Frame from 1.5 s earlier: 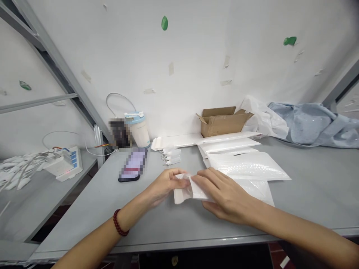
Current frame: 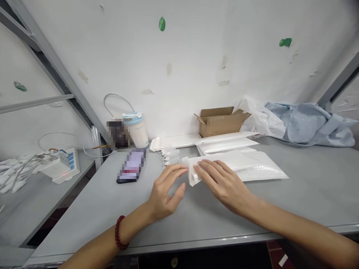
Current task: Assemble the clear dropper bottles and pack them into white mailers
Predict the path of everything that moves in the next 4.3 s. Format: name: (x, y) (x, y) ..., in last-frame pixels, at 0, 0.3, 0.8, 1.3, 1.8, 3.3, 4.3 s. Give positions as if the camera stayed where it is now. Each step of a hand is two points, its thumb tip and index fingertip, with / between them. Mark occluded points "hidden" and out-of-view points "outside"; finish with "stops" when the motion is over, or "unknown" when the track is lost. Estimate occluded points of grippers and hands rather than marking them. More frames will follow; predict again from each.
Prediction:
white bubble mailer: (229, 167) (229, 169) (239, 160) (244, 158) stops
white bubble mailer: (178, 140) (178, 140) (178, 140) (178, 140) (178, 140) (180, 139) (212, 151)
left hand: (183, 183)/(191, 171) (189, 183)/(197, 173) (192, 164)/(192, 168) (219, 152)/(215, 161) (188, 146)/(189, 150) (150, 134)/(152, 136) (187, 171)/(190, 173)
right hand: (209, 176)/(196, 168) (208, 181)/(198, 178) (214, 168)/(211, 164) (230, 147)/(226, 148) (225, 149)/(225, 152) (220, 151)/(221, 155) (217, 160)/(210, 162)

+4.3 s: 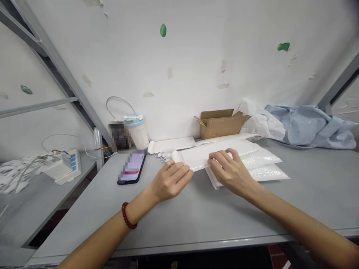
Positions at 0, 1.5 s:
white bubble mailer: (212, 153) (225, 170)
left hand: (187, 173)/(190, 175) (191, 171)/(181, 179)
right hand: (217, 161)/(210, 164) (203, 182)/(193, 171)

